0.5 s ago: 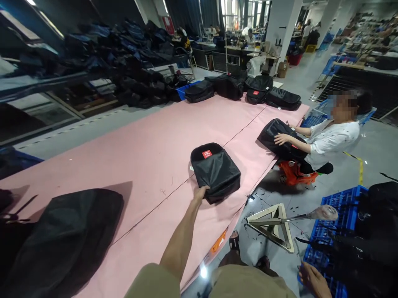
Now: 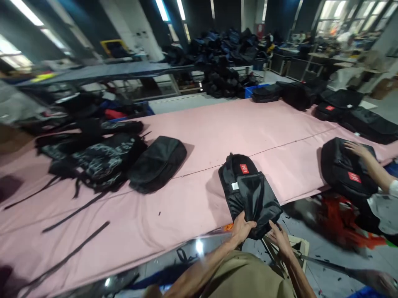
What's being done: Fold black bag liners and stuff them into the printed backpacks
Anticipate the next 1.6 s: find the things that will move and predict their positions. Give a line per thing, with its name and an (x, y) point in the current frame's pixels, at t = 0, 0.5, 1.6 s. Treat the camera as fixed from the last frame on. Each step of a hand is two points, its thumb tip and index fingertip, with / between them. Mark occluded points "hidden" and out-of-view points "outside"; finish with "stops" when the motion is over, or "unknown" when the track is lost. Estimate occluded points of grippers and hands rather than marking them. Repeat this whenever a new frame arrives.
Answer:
black bag liner with red label: (250, 195) (257, 184) (248, 193)
left hand: (254, 226)/(253, 216) (240, 217)/(239, 219) unknown
right hand: (268, 220)/(270, 220) (274, 186)/(272, 177) (256, 181)/(259, 163)

